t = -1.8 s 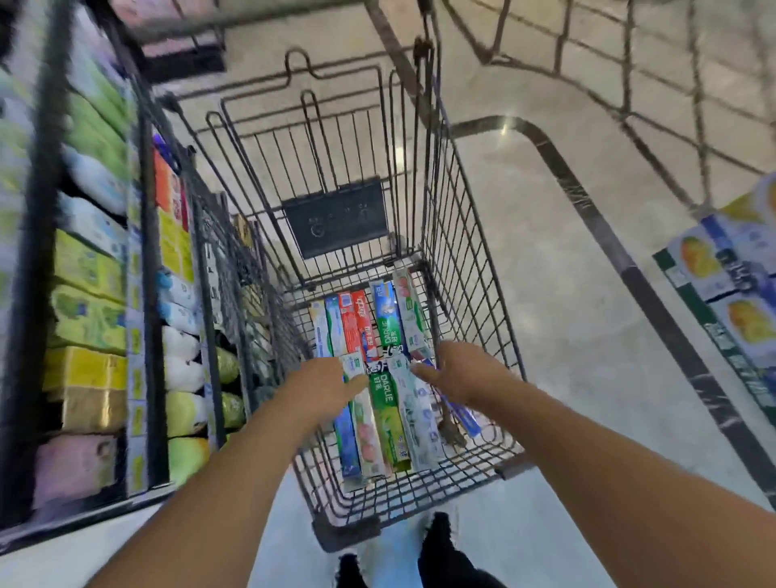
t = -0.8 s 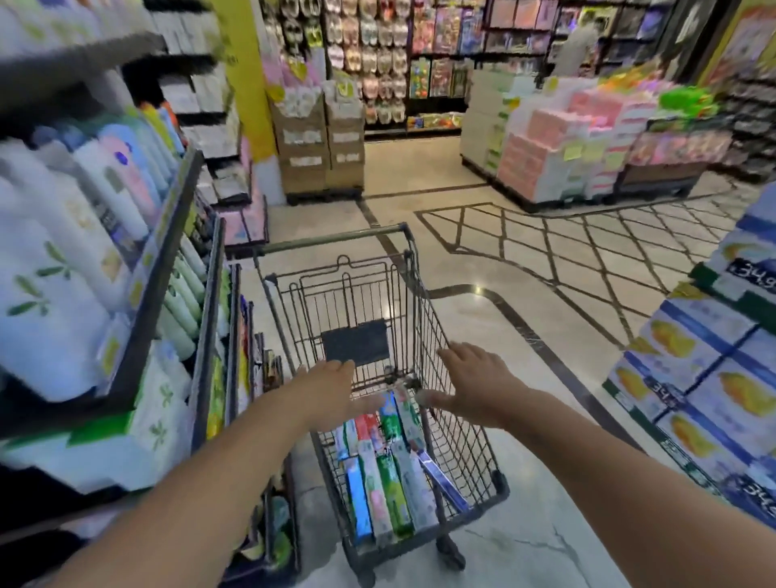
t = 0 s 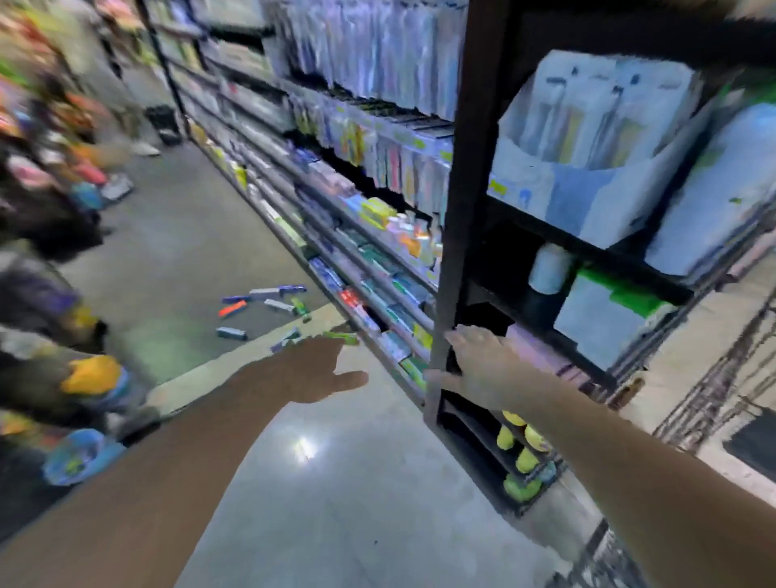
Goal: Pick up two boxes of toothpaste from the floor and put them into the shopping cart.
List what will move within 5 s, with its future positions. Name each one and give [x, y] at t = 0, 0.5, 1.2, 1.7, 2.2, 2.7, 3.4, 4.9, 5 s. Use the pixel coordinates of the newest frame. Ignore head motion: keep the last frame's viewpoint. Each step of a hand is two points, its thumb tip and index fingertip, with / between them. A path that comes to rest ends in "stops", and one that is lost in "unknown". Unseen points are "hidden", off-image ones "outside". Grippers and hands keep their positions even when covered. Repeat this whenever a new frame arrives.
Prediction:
orange and blue toothpaste box: [232, 309] [232, 309] [232, 309] [232, 309] [232, 309] [232, 309] [237, 306] [195, 151] [208, 150]
green and blue Darlie toothpaste box: [232, 332] [232, 332] [232, 332] [232, 332] [232, 332] [232, 332] [230, 331] [217, 156] [227, 157]
left hand: [371, 375]/[344, 348] [176, 324]/[156, 311] [180, 242]/[162, 235] [135, 218]/[124, 217] [152, 201]/[146, 200] [174, 212]/[175, 221] [232, 310]/[231, 301] [189, 152]/[185, 149] [199, 151]/[198, 148]
right hand: [422, 373]/[448, 338] [231, 314]/[261, 293] [214, 236]/[231, 227] [164, 213]/[185, 211] [172, 200]/[189, 198] [193, 224]/[206, 222] [231, 330]/[237, 325] [206, 156]/[213, 161] [214, 156]/[224, 164]

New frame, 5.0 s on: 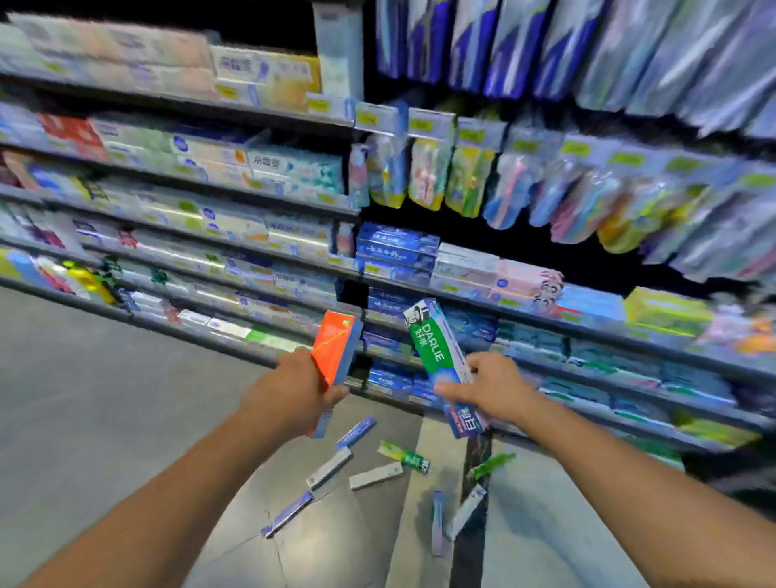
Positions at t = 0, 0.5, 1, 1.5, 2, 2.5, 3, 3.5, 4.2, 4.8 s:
orange and blue toothpaste box: [332, 364] [726, 387] outside outside outside outside outside outside outside outside
green and blue Darlie toothpaste box: [444, 366] outside outside outside outside outside outside outside outside outside
left hand: [347, 388]/[315, 376] [755, 418]/[703, 381] outside outside outside outside outside outside outside outside
right hand: [432, 388]/[458, 391] outside outside outside outside outside outside outside outside outside

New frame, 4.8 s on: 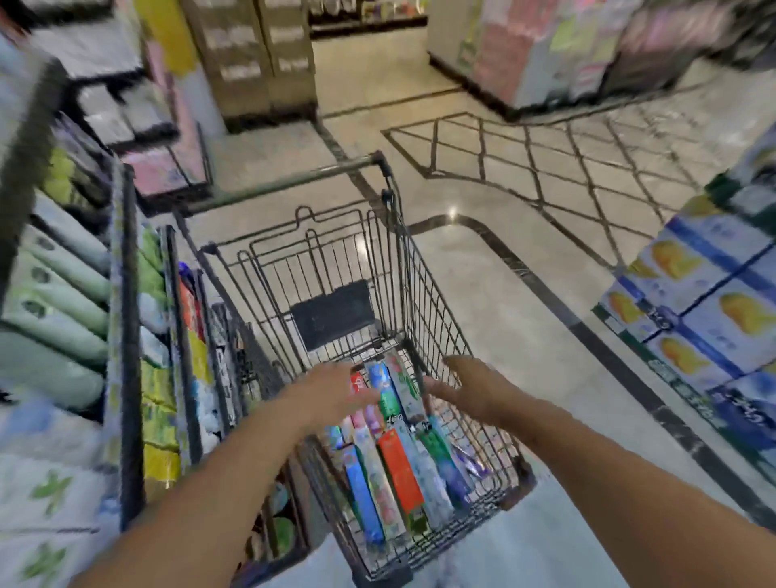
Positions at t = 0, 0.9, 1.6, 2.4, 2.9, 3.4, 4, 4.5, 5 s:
left hand: [379, 392]/[351, 362] outside/[211, 554] unknown
right hand: [420, 384]/[445, 365] outside/[349, 467] unknown

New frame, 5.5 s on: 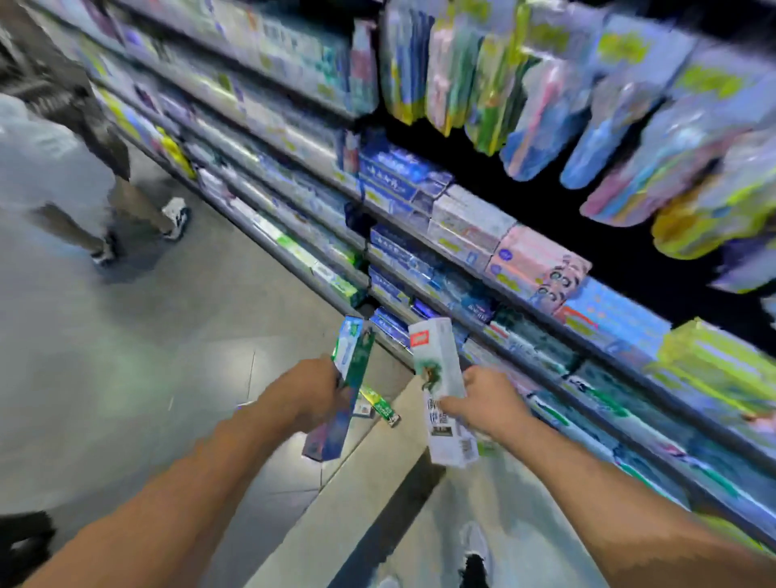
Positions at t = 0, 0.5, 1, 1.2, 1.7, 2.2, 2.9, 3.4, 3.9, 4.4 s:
green, blue and pink Darlie toothpaste box: [341, 388] [561, 424] outside hidden hidden hidden hidden hidden outside outside
white Crest toothpaste box: [441, 390] [742, 503] hidden hidden hidden hidden hidden hidden outside outside
left hand: [351, 389]/[334, 388] [581, 428]/[556, 429] outside unknown
right hand: [439, 404]/[462, 406] [729, 515]/[756, 525] unknown

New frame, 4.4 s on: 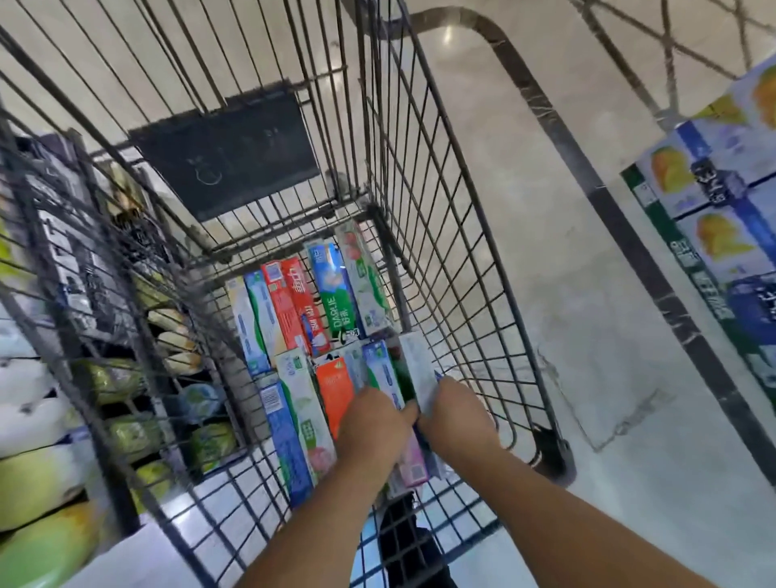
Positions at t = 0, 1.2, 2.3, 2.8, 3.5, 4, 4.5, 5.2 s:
green, blue and pink Darlie toothpaste box: [393, 406] [390, 423] [390, 423] hidden hidden hidden hidden hidden
white Crest toothpaste box: [424, 386] [420, 413] [420, 413] hidden hidden hidden hidden hidden
left hand: [414, 400]/[384, 415] [300, 447]/[271, 452] unknown
right hand: [421, 409]/[435, 402] [420, 394]/[466, 374] unknown

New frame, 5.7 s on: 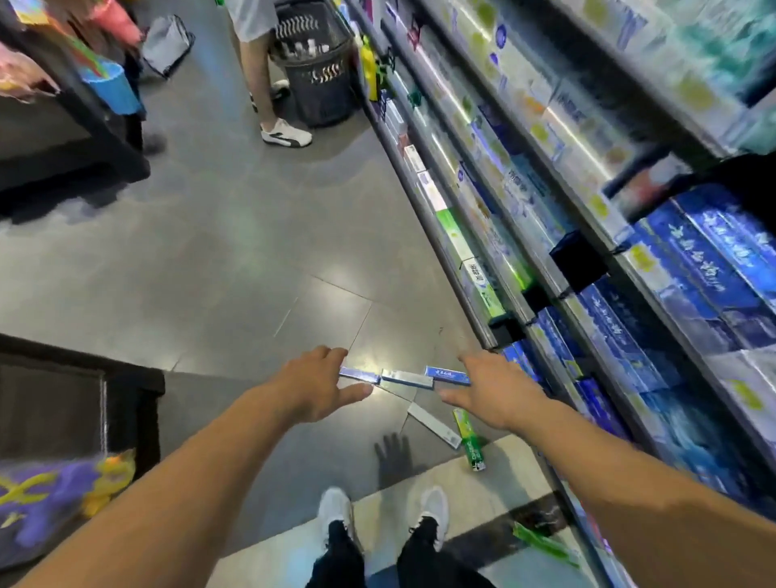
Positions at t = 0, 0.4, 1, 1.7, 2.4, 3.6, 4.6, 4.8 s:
dark blue toothpaste box: [358, 375] [358, 375] [353, 374] [359, 312] outside hidden hidden hidden
white Crest toothpaste box: [434, 426] [434, 426] [432, 425] [450, 358] outside hidden hidden hidden
left hand: [370, 385]/[344, 347] [377, 381]/[368, 354] [365, 377]/[369, 368] [378, 307]/[370, 296] outside unknown
right hand: [435, 393]/[458, 363] [416, 402]/[434, 387] [428, 427]/[428, 413] [435, 360]/[453, 347] outside unknown

